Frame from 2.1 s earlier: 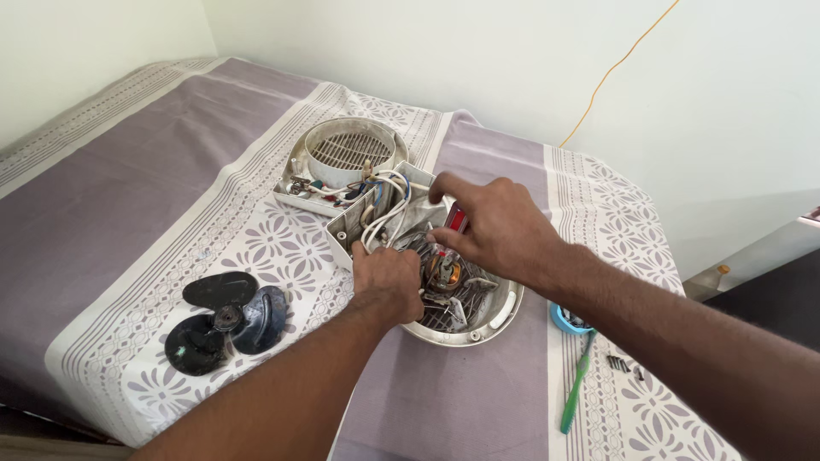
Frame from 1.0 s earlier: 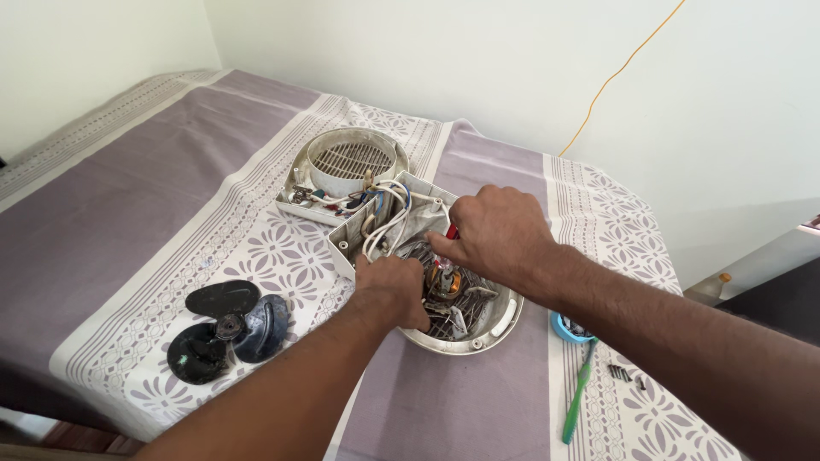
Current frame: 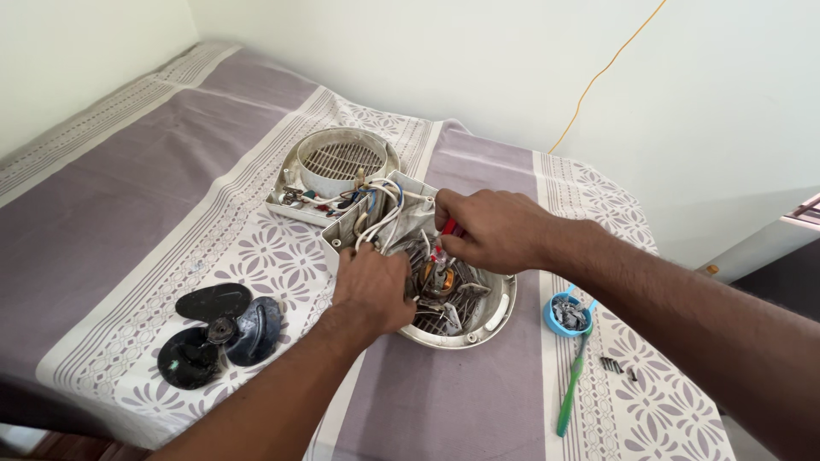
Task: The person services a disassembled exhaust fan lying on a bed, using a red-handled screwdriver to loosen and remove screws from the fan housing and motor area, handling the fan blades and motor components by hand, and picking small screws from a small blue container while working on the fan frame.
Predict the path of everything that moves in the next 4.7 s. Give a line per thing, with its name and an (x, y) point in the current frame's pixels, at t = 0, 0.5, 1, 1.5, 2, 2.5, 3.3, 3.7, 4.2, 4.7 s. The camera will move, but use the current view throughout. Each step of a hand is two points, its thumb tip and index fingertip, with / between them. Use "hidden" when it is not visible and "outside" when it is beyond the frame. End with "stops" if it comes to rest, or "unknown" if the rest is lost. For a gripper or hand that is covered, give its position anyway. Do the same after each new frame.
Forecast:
red-handled screwdriver: (445, 237) (442, 237) (440, 234) (441, 234) (445, 244) (434, 244) (433, 256) stops
left hand: (410, 304)/(401, 277) (407, 322)/(407, 286) (409, 324)/(397, 279) (417, 322)/(401, 273) (414, 315)/(408, 280) (432, 271)/(426, 270) (430, 277)/(424, 269) (430, 279)/(424, 272) stops
right hand: (447, 244)/(452, 230) (443, 243)/(452, 228) (437, 245)/(451, 230) (438, 246)/(451, 224) (446, 244)/(456, 230) (449, 252)/(453, 213) (460, 315)/(466, 316) (462, 313)/(466, 315) (458, 316)/(462, 318) (454, 316)/(465, 310)

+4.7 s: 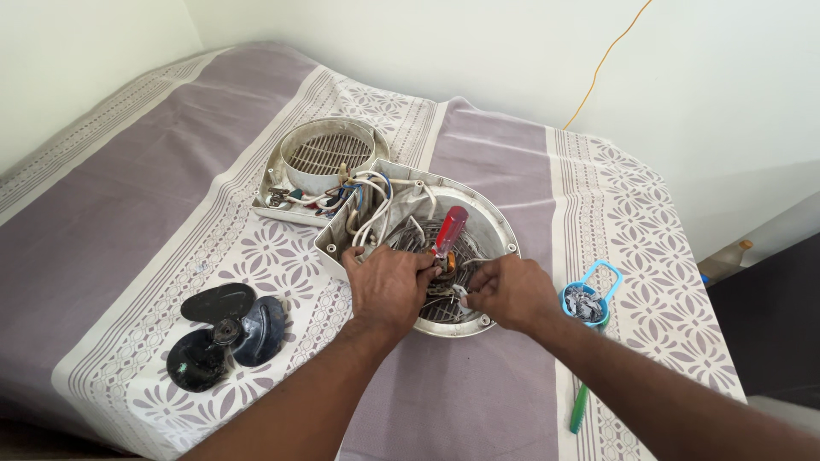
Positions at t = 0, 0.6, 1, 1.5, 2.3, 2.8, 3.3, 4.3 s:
right hand: (466, 305)/(477, 298) (467, 250)/(472, 204) (442, 232)/(433, 221) (422, 225)/(440, 204) (424, 241)/(448, 221) (422, 233)/(457, 221) (431, 232)/(452, 216) (445, 237)/(420, 191)

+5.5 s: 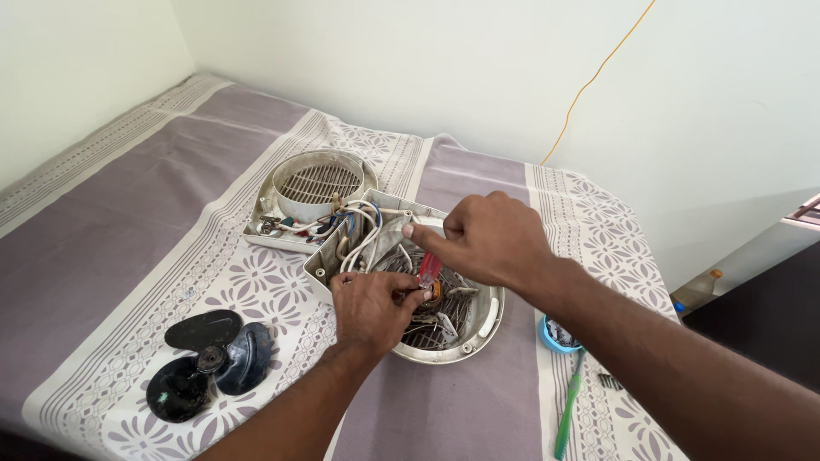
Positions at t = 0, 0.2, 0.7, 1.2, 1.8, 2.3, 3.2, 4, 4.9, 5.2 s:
right hand: (414, 237)/(471, 264) (419, 257)/(416, 224) (426, 266)/(442, 254) (403, 231)/(446, 256) (440, 262)/(411, 234) (427, 263)/(460, 252) (416, 241)/(457, 243) (413, 255)/(449, 250) (422, 212)/(451, 219) (445, 262)/(420, 230)

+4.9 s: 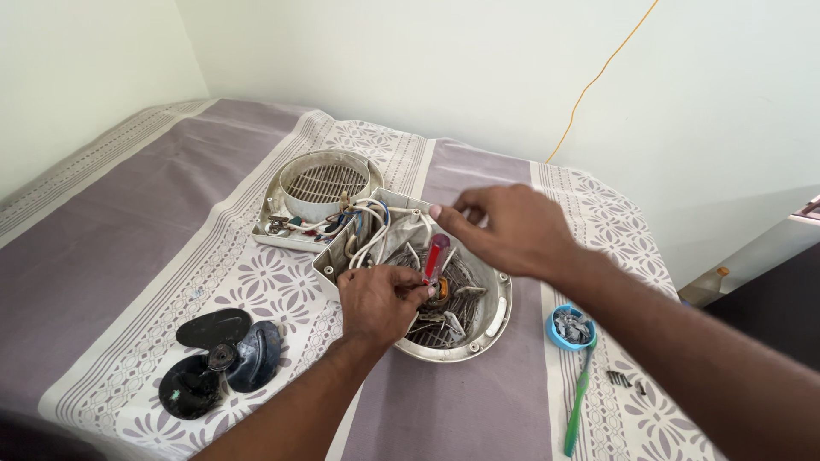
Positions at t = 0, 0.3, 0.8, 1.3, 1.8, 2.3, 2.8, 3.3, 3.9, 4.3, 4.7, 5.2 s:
right hand: (429, 211)/(457, 218) (452, 260)/(426, 228) (438, 259)/(464, 247) (412, 248)/(472, 263) (427, 263)/(418, 225) (436, 262)/(436, 242) (413, 247)/(454, 257) (423, 243)/(460, 255) (438, 264)/(439, 251) (422, 262)/(446, 251) (419, 252)/(453, 254) (439, 264)/(426, 246)

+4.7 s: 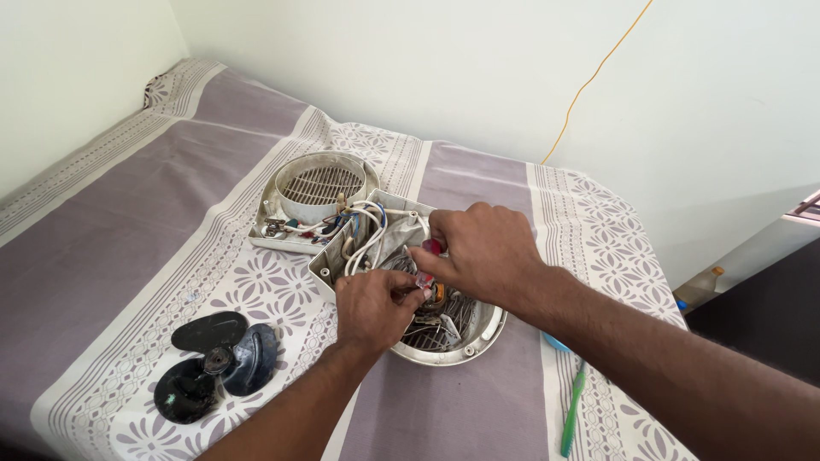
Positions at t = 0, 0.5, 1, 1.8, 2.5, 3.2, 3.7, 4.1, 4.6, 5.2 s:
red-handled screwdriver: (424, 277) (425, 267) (423, 273) (429, 270) (424, 273) (423, 272) (423, 269) (421, 269) (422, 266) (470, 242)
left hand: (428, 293)/(419, 288) (429, 294)/(419, 287) (406, 301)/(413, 287) (430, 295)/(421, 289) (428, 302)/(417, 293) (428, 298)/(417, 286) (423, 296)/(418, 284) (421, 299)/(414, 290) (422, 295)/(414, 284) (406, 323)/(392, 315)
right hand: (415, 254)/(449, 255) (435, 265)/(422, 247) (429, 266)/(429, 249) (441, 264)/(425, 244) (432, 269)/(438, 253) (427, 268)/(435, 253) (433, 261)/(413, 241) (429, 265)/(417, 241) (431, 263)/(421, 239) (504, 193)/(505, 195)

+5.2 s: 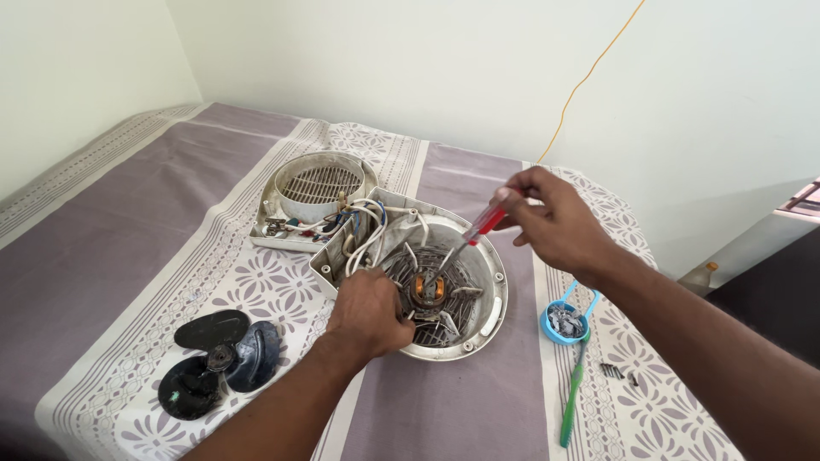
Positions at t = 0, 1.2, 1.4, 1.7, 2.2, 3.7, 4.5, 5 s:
red-handled screwdriver: (469, 238) (517, 281) (548, 302) (523, 324) (510, 355) stops
left hand: (406, 321)/(392, 313) (403, 331)/(399, 328) (403, 332)/(396, 329) (398, 331)/(397, 327) (398, 331)/(397, 327) (412, 341)/(413, 335) (410, 341)/(407, 332) (408, 339)/(406, 330)
right hand: (502, 190)/(503, 193) (524, 273)/(516, 273) (541, 283)/(539, 278) (514, 303)/(521, 299) (499, 326)/(507, 327) (473, 293)/(491, 287) (476, 310)/(489, 299) (475, 313)/(491, 305)

